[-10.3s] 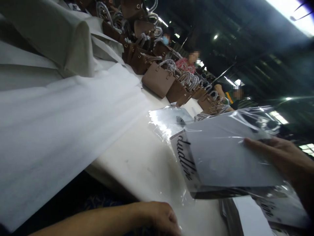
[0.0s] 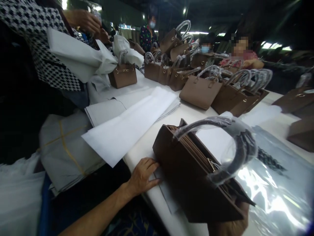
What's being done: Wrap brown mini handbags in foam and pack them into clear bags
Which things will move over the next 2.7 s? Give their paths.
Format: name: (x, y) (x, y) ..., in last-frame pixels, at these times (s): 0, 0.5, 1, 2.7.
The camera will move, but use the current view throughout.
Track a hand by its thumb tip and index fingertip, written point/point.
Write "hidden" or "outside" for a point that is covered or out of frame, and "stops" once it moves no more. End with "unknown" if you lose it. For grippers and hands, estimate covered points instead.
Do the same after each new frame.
brown mini handbag: (199, 176) (177, 161) (189, 142) (187, 187)
white foam sheet: (218, 138) (221, 137) (243, 113) (190, 128)
left hand: (163, 179)/(161, 165) (159, 172)/(160, 163) (185, 97)/(182, 93) (226, 148)/(227, 156)

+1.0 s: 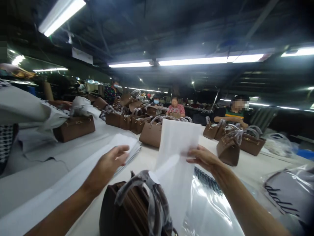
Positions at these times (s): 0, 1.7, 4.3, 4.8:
brown mini handbag: (133, 211) outside outside outside
white foam sheet: (176, 157) (130, 194) (193, 182) (205, 191)
left hand: (125, 159)/(127, 152) (155, 212)/(161, 219) outside (222, 179)/(212, 169)
right hand: (188, 153)/(186, 148) outside/(174, 199) outside unknown

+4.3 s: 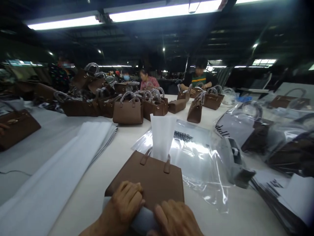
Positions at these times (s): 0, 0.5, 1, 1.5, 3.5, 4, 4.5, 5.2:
brown mini handbag: (147, 184) (147, 183) (147, 182) (146, 191) hidden hidden (143, 184) (140, 190)
white foam sheet: (162, 138) (169, 139) (149, 175) (149, 184) hidden hidden (145, 181) (141, 185)
piece of clear tape: hidden hidden hidden hidden hidden (251, 164) (247, 184) outside
left hand: (139, 199)/(141, 205) (178, 126)/(172, 122) (159, 209)/(164, 200) (154, 220)/(165, 214) unknown

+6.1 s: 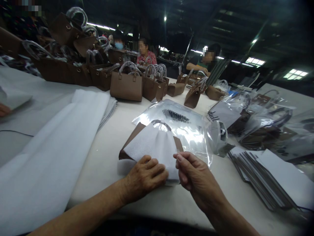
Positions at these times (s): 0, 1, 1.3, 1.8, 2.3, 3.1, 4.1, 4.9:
brown mini handbag: (152, 151) (156, 151) (157, 150) (157, 152) (159, 158) (159, 160) (155, 150) (159, 145)
piece of clear tape: (174, 159) (171, 183) (176, 184) hidden hidden hidden hidden hidden
left hand: (164, 177)/(168, 173) (169, 183)/(174, 171) (175, 181)/(174, 171) (169, 184)/(172, 173) (126, 174)/(128, 170) (136, 160)/(131, 160) (132, 157)/(131, 153) (128, 161)/(134, 152)
right hand: (179, 160)/(177, 163) (173, 185)/(172, 187) (174, 184)/(182, 191) (153, 160)/(156, 140) (135, 163)/(137, 145) (149, 163)/(136, 155) (150, 166)/(135, 160) (161, 158)/(154, 155)

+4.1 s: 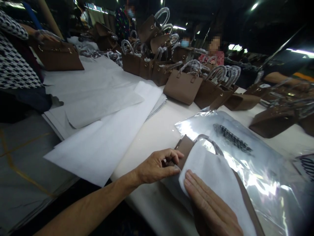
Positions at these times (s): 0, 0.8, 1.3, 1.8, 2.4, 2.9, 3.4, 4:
brown mini handbag: (216, 187) (219, 178) hidden hidden (219, 184) (211, 179) (216, 181) (224, 193)
white foam sheet: (213, 177) (216, 172) hidden hidden (216, 177) (208, 177) (214, 180) (222, 194)
piece of clear tape: hidden hidden outside (300, 223) (187, 195) (176, 184) (183, 197) hidden
left hand: (179, 172)/(179, 166) (168, 169)/(178, 165) unknown
right hand: (200, 200)/(189, 185) (236, 214)/(221, 199) outside unknown

